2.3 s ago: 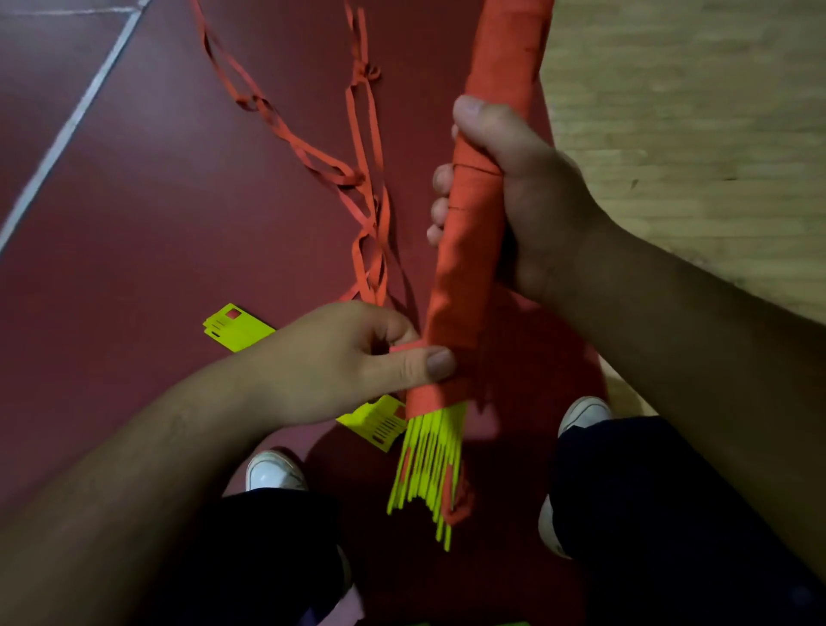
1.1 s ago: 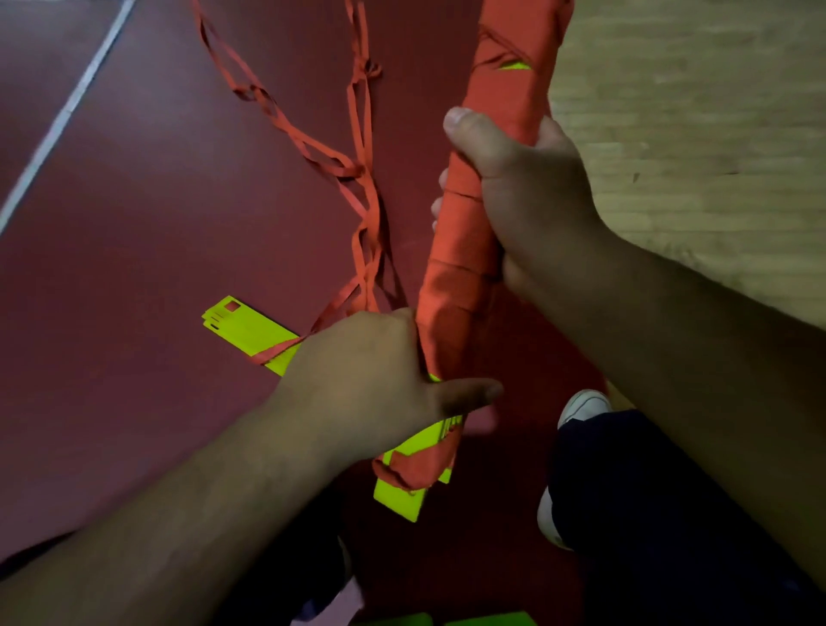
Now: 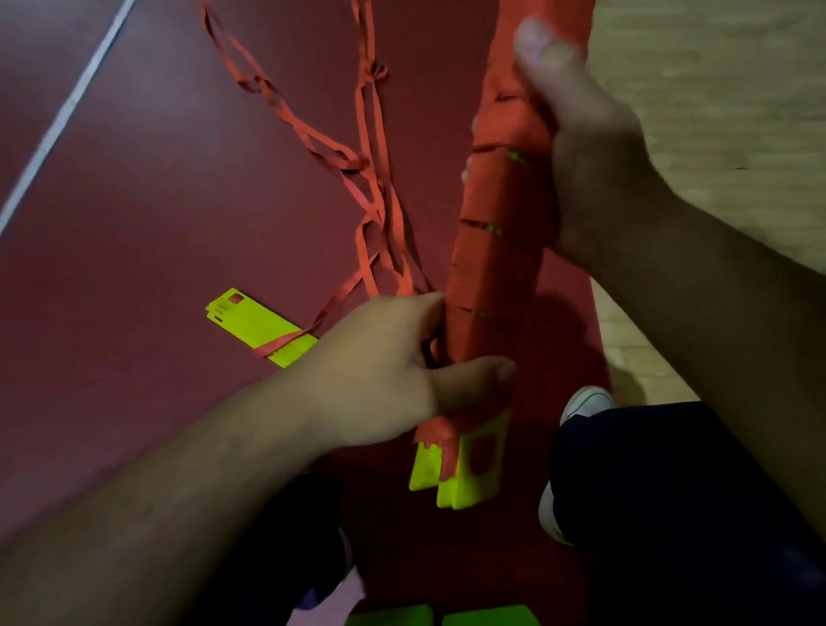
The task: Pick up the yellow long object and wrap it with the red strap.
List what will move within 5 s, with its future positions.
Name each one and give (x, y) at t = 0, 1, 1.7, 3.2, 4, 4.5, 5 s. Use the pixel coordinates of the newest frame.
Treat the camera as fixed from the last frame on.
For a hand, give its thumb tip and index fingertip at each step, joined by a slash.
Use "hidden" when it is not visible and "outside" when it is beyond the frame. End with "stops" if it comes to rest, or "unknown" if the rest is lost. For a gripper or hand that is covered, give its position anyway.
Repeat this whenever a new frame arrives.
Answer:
bundle of yellow slats wrapped in red: (506, 207) (503, 196) (496, 204) (498, 209) (479, 219) (427, 168) (394, 200)
long red strap: (379, 226) (385, 227) (386, 227) (381, 227) (381, 230) (349, 159) (287, 360)
left hand: (517, 365)/(478, 361) (502, 376)/(470, 367) (513, 377)/(419, 356) (508, 400)/(419, 372) (488, 409)/(408, 382) (467, 316)/(414, 381) (197, 100)/(357, 288)
right hand: (512, 42)/(483, 99) (494, 44)/(473, 74) (482, 89)/(500, 92) (472, 98)/(501, 106) (464, 119)/(496, 121) (476, 148)/(455, 58) (430, 249)/(424, 197)

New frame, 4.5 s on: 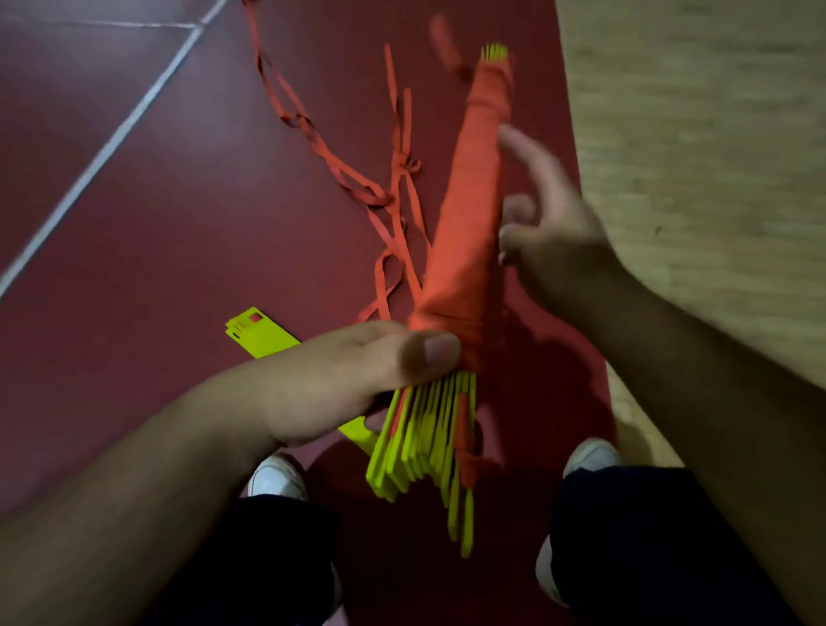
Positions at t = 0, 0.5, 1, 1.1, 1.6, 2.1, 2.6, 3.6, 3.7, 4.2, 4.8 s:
bundle of yellow slats wrapped in red: (462, 245) (426, 261) (410, 274) (412, 274) (424, 274) (387, 295) (379, 312) (411, 277) (405, 272) (386, 296) (404, 288)
long red strap: (396, 232) (328, 402) (314, 313) (324, 304) (351, 299) (330, 323) (320, 310) (344, 280) (338, 286) (338, 320) (337, 300)
left hand: (489, 380)/(431, 428) (283, 183)/(394, 343) (289, 190)/(325, 254) (286, 189)/(313, 244) (297, 218)/(327, 231) (270, 175)/(390, 193) (291, 155)/(322, 218) (317, 200)/(344, 238) (324, 195)/(345, 240) (320, 203)/(390, 226) (320, 184)/(339, 222)
right hand: (502, 218)/(490, 140) (451, 300)/(451, 253) (407, 318)/(412, 282) (408, 310)/(408, 280) (415, 277)/(407, 276) (394, 268)/(364, 364) (351, 374)/(374, 295) (391, 310)/(399, 279) (398, 291)/(391, 281) (402, 285)/(356, 323) (399, 339)/(423, 281)

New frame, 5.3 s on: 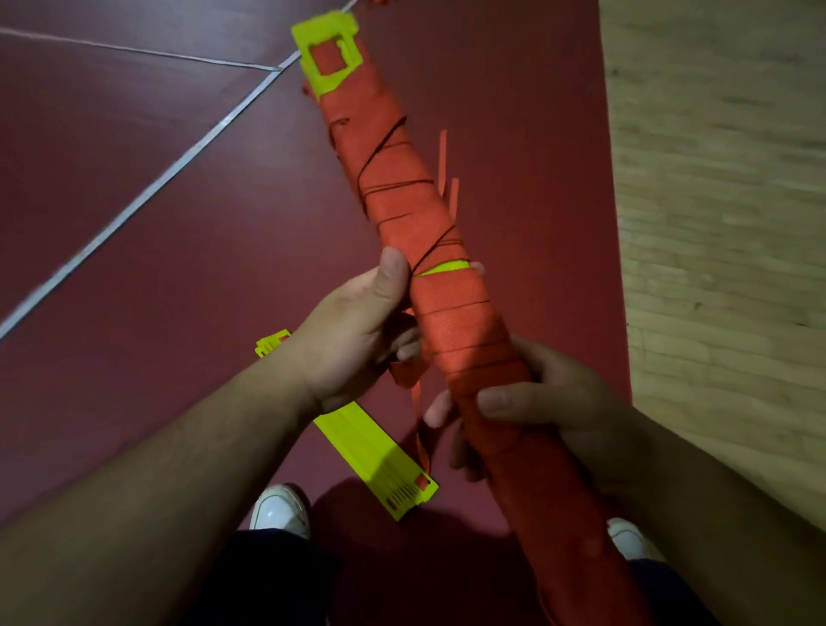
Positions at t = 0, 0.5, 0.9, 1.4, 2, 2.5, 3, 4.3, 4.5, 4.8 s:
bundle of yellow slats wrapped in red: (470, 342) (452, 350) (489, 350) (449, 329) (457, 328) (433, 327) (422, 289) (431, 247) (430, 250) (412, 276)
long red strap: (409, 372) (407, 365) (427, 354) (420, 369) (413, 362) (409, 389) (403, 365) (419, 373) (406, 379) (421, 398)
left hand: (399, 251)/(467, 288) (404, 233)/(413, 281) (442, 261)/(445, 277) (437, 246)/(426, 308) (428, 281)/(439, 305) (434, 290)/(433, 329) (388, 242)/(400, 292) (429, 276)/(445, 282) (425, 277)/(422, 279) (416, 312)/(476, 313)
right hand: (477, 406)/(439, 366) (439, 440)/(463, 352) (485, 439)/(496, 392) (460, 415)/(475, 380) (466, 443)/(482, 398) (484, 472)/(468, 431) (466, 433)/(478, 393) (477, 428)/(494, 370) (463, 462)/(469, 398) (501, 518)/(454, 464)

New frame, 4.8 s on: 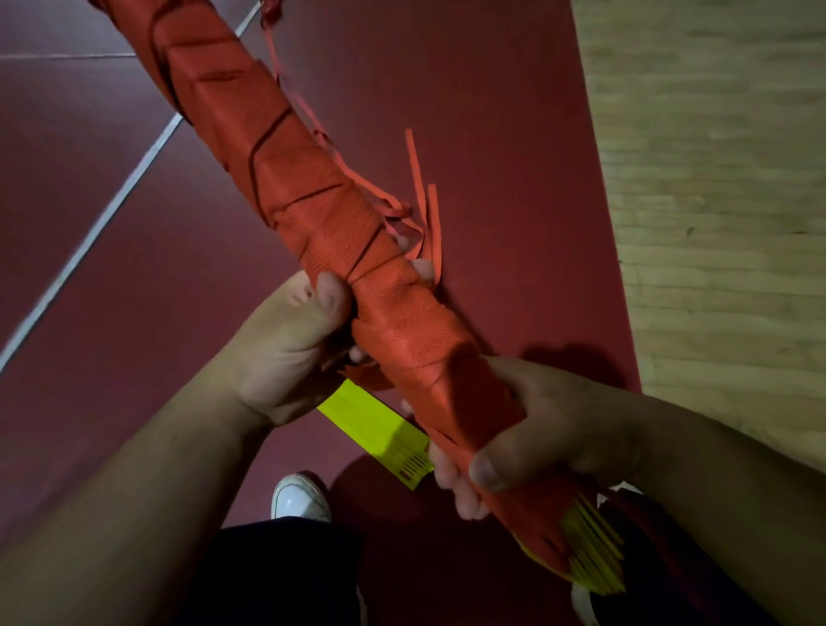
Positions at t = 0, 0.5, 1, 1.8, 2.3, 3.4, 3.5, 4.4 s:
bundle of yellow slats wrapped in red: (342, 245) (321, 216) (382, 219) (331, 220) (365, 214) (371, 226) (369, 233) (541, 337)
long red strap: (368, 374) (395, 370) (381, 353) (386, 379) (376, 365) (368, 362) (374, 382) (460, 287)
left hand: (338, 283)/(422, 273) (378, 242)/(386, 275) (382, 250)/(384, 263) (394, 257)/(389, 292) (391, 249)/(397, 274) (376, 241)/(396, 277) (386, 247)/(422, 274) (559, 442)/(506, 433)
right hand: (475, 483)/(428, 434) (419, 413)/(453, 323) (443, 405)/(453, 379) (418, 429)/(450, 351) (435, 445)/(439, 417) (449, 450)/(447, 424) (458, 473)/(426, 438) (496, 263)/(508, 284)

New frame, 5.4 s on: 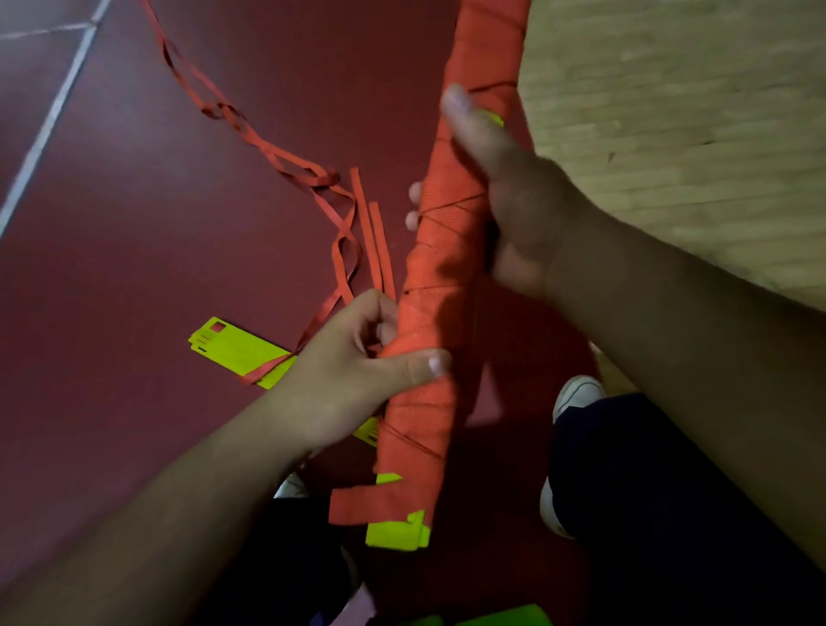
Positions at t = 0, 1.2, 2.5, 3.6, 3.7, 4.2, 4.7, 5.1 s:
bundle of yellow slats wrapped in red: (452, 232) (461, 248) (477, 250) (476, 234) (475, 232) (476, 232) (474, 229) (465, 232)
left hand: (452, 373)/(416, 342) (469, 409)/(411, 393) (443, 428)/(453, 374) (451, 399)/(406, 370) (453, 402)/(411, 375) (430, 404)/(453, 406) (454, 430)/(433, 392) (429, 392)/(444, 395)
right hand: (434, 107)/(427, 153) (396, 200)/(436, 177) (424, 198)/(432, 193) (422, 158)/(441, 183) (426, 161)/(440, 182) (466, 111)/(451, 139) (442, 148)/(450, 168) (468, 114)/(454, 154)

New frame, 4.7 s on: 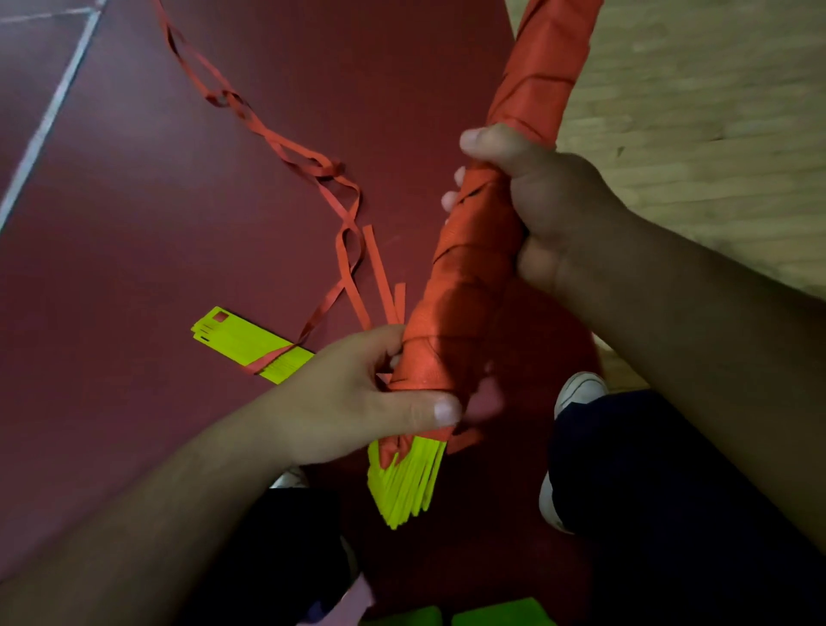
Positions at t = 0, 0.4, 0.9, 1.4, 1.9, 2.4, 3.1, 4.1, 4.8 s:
bundle of yellow slats wrapped in red: (483, 219) (473, 223) (410, 311) (406, 237) (410, 234) (412, 225) (316, 231) (335, 214) (243, 231)
long red strap: (350, 228) (341, 228) (320, 229) (204, 240) (236, 207) (249, 206) (171, 200) (203, 204) (232, 311)
left hand: (458, 422)/(437, 385) (434, 383)/(448, 387) (364, 377)/(336, 383) (199, 219)/(256, 234) (247, 228)/(258, 223) (291, 236)/(303, 245) (235, 137)/(256, 163) (258, 186)/(266, 215) (60, 91)/(180, 124)
right hand: (451, 136)/(459, 157) (478, 101)/(463, 143) (442, 326)/(379, 238) (393, 307)/(403, 251) (397, 304)/(411, 258) (380, 280)/(414, 242) (341, 338)/(339, 241) (370, 303)/(391, 261) (355, 384)/(334, 347)

